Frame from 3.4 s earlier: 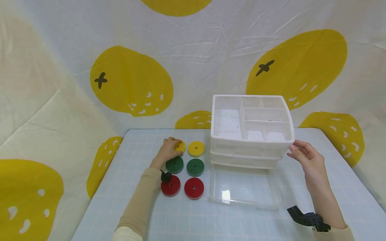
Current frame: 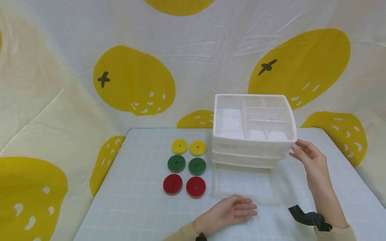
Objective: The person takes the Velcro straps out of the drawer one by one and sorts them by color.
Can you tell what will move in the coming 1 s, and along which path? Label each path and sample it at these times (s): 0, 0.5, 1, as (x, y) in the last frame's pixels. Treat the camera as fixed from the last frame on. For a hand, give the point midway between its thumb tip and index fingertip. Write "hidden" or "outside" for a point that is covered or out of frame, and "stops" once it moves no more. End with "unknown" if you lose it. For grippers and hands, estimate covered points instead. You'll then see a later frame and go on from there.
clear plastic drawer: (247, 184) (245, 177) (244, 169)
left hand: (248, 203) (249, 190) (246, 176)

